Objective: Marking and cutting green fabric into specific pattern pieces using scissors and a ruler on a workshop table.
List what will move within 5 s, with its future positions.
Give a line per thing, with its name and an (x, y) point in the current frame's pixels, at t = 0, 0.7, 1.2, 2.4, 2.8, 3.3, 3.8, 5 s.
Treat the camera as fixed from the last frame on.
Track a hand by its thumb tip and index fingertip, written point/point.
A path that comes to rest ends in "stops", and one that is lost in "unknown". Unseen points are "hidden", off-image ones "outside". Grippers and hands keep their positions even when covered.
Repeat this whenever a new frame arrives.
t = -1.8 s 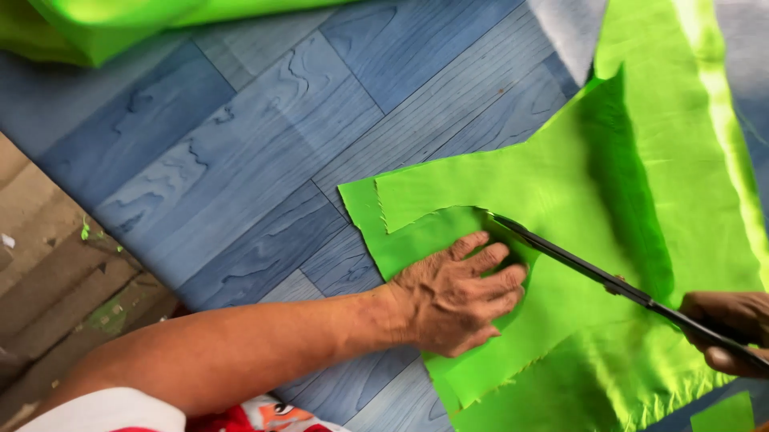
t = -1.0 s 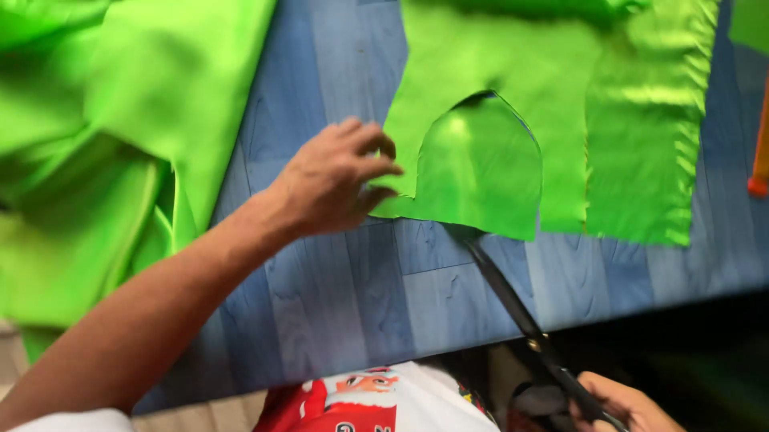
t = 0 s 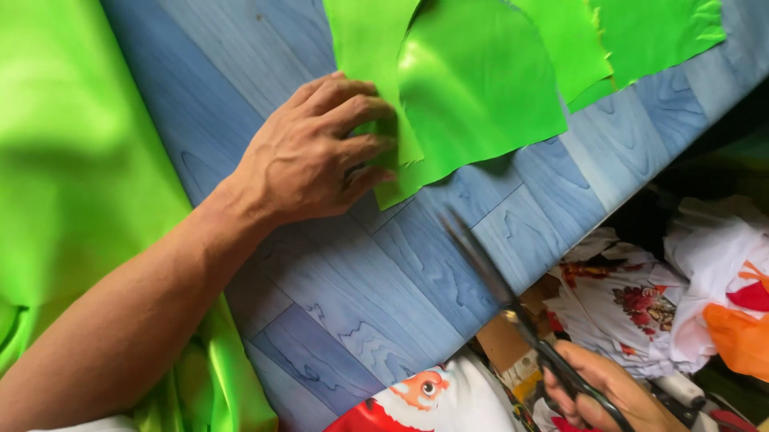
large black tailor scissors: (514, 311) (469, 261) (467, 255) (449, 234) (431, 225) (429, 228) (412, 221) (385, 212)
left hand: (399, 174)/(391, 150) (395, 183)/(382, 155) (395, 181)/(384, 153) (393, 188)/(382, 155) (391, 191)/(381, 159) (388, 192)/(380, 158) (381, 181)/(375, 162) (338, 140)/(367, 138)
right hand: (570, 384)/(544, 379) (496, 345)/(485, 342) (491, 334)/(486, 337) (460, 314)/(464, 325) (440, 310)/(436, 314) (431, 311)/(429, 319) (410, 299)/(411, 313) (378, 271)/(373, 292)

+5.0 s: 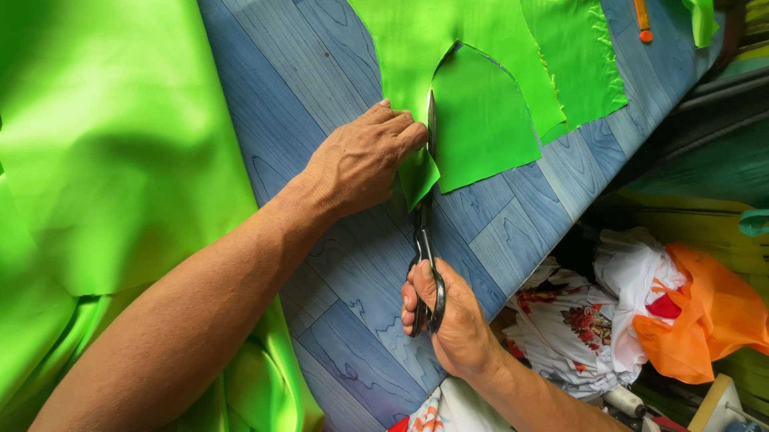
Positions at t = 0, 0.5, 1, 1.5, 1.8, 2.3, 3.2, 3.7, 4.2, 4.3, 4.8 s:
large black tailor scissors: (423, 214) (420, 210) (410, 218) (405, 224) (406, 221) (402, 214) (395, 208) (398, 208) (466, 272) (488, 286) (585, 280)
arch-shaped green fabric cutout: (484, 120) (484, 120) (484, 120) (484, 120) (484, 120) (484, 120) (484, 120) (484, 120) (520, 183) (516, 184) (532, 192)
left hand: (380, 156)/(408, 154) (375, 155)/(409, 150) (374, 151)/(417, 139) (369, 158)/(411, 148) (364, 158)/(407, 148) (369, 157)/(408, 147) (368, 152)/(401, 145) (374, 153)/(403, 145) (366, 153)/(413, 142) (369, 152)/(413, 145) (401, 150)/(422, 147)
right hand: (421, 263)/(411, 286) (421, 251)/(407, 281) (417, 240)/(399, 266) (411, 237)/(393, 260) (414, 234)/(392, 260) (413, 226)/(390, 250) (405, 216)/(382, 241) (416, 216)/(386, 236) (498, 342)/(459, 362) (536, 361)/(496, 378) (640, 350)/(625, 348)

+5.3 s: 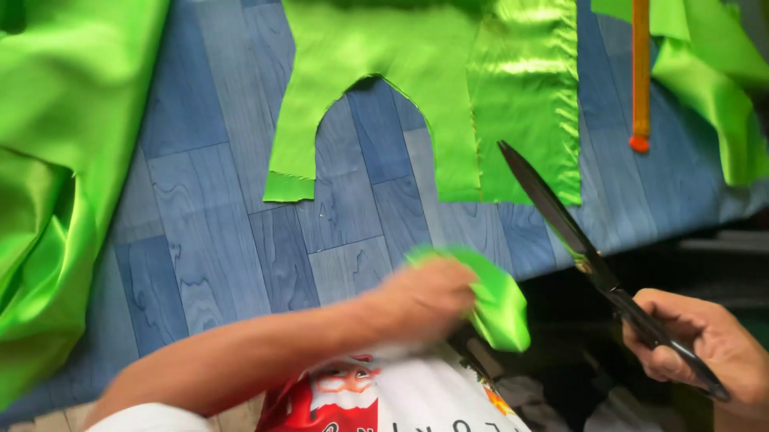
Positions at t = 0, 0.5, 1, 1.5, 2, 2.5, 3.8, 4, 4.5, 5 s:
large black tailor scissors: (592, 264) (477, 195) (430, 191) (411, 198) (399, 197) (395, 193) (371, 183) (402, 217) (567, 296) (534, 319)
small green fabric scrap: (288, 188) (300, 185) (294, 182) (291, 182) (287, 182) (284, 180) (306, 175) (311, 198) (322, 215) (322, 215)
left hand: (458, 313)/(464, 311) (307, 199)/(298, 195) (296, 187)/(295, 193) (298, 186)/(292, 189) (289, 186)/(289, 190) (288, 186)/(289, 191) (314, 191)/(316, 195) (325, 204)/(314, 218) (436, 203)/(434, 203) (450, 162)/(456, 152)
right hand: (654, 355)/(637, 351) (544, 228)/(539, 236) (494, 204)/(495, 222) (467, 218)/(476, 224) (452, 218)/(465, 225) (446, 212)/(461, 217) (421, 215)/(441, 213) (459, 248)/(476, 247) (633, 346)/(627, 355) (583, 378)/(557, 394)

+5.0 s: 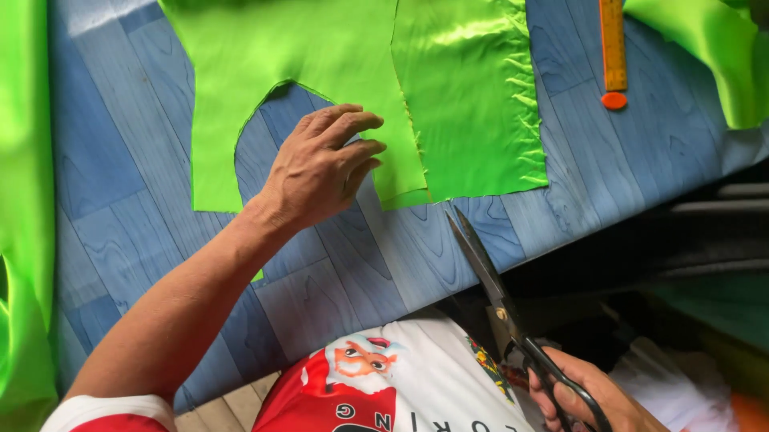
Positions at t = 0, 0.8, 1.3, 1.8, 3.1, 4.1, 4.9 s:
large black tailor scissors: (503, 313) (465, 297) (456, 280) (452, 275) (472, 301) (485, 299) (473, 324)
left hand: (378, 161)/(383, 148) (397, 181)/(391, 141) (395, 179)/(388, 141) (393, 178)/(388, 140) (390, 190)/(389, 144) (386, 189)/(384, 150) (371, 169)/(387, 153)
right hand: (552, 379)/(533, 390) (482, 370)/(476, 371) (459, 352)/(457, 351) (455, 347)/(453, 346) (484, 376)/(480, 377) (498, 367)/(494, 367) (504, 391)/(489, 396)

